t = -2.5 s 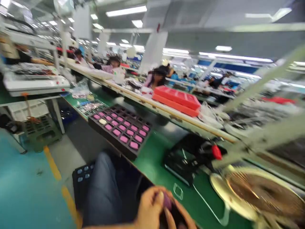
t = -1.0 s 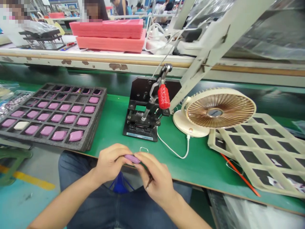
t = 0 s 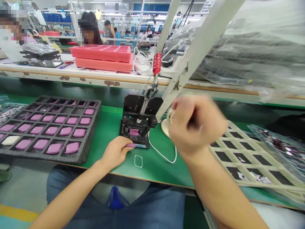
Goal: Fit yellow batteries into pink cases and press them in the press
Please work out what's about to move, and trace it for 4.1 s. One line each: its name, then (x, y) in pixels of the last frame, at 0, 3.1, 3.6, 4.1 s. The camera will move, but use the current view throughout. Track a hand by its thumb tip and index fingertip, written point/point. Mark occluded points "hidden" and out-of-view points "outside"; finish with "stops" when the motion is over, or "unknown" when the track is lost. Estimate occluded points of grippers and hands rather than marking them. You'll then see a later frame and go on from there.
pink case with yellow battery: hidden hidden (56, 103) (110, 160)
left hand: (132, 146)/(134, 145) (64, 113)/(68, 111) (64, 102)/(62, 101) (108, 157)/(113, 151)

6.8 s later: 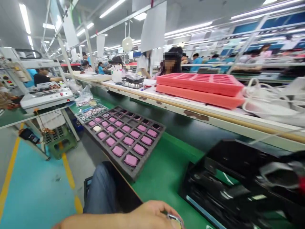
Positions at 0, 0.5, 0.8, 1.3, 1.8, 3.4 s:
pink case with yellow battery: (175, 221) (183, 215) (180, 212) (180, 211) (175, 199) outside
left hand: outside/(180, 218) (178, 202)/(189, 202) (177, 204)/(180, 192) (187, 220)/(180, 199) (187, 215)/(178, 196) outside/(194, 225)

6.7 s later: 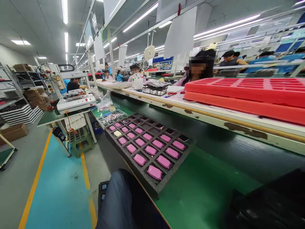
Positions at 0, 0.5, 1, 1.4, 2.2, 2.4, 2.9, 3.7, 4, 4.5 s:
pink back cover: hidden hidden outside outside outside outside outside outside outside (250, 228)

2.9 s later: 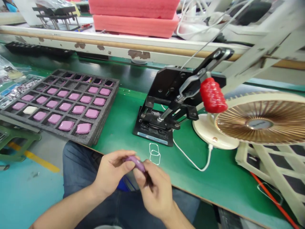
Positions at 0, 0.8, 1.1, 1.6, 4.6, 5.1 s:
pink case with yellow battery: (136, 164) (154, 141) (153, 142) (141, 122) hidden hidden
pink back cover: (136, 162) (154, 140) (154, 140) (141, 121) hidden hidden
black tweezers: (149, 180) (288, 119) hidden hidden hidden hidden
press lever with red handle: (213, 95) (204, 100) outside (212, 96) stops
left hand: (133, 164)/(133, 153) (155, 141)/(157, 142) (153, 142)/(156, 143) (142, 123)/(144, 120) (49, 78)/(43, 73) (49, 77)/(47, 75)
right hand: (137, 170)/(140, 179) (193, 112)/(195, 86) unknown

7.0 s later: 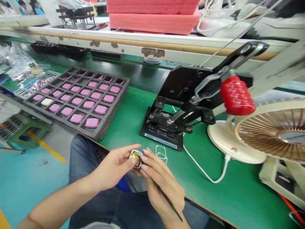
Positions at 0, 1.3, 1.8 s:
black tweezers: (167, 199) (163, 194) (182, 176)
white adhesive liner ring: hidden (137, 152) (154, 148)
left hand: (141, 158)/(144, 145) (138, 155)/(144, 148) (137, 151)/(140, 146)
right hand: (144, 170)/(140, 168) (146, 173)/(143, 171) (165, 160)/(163, 156)

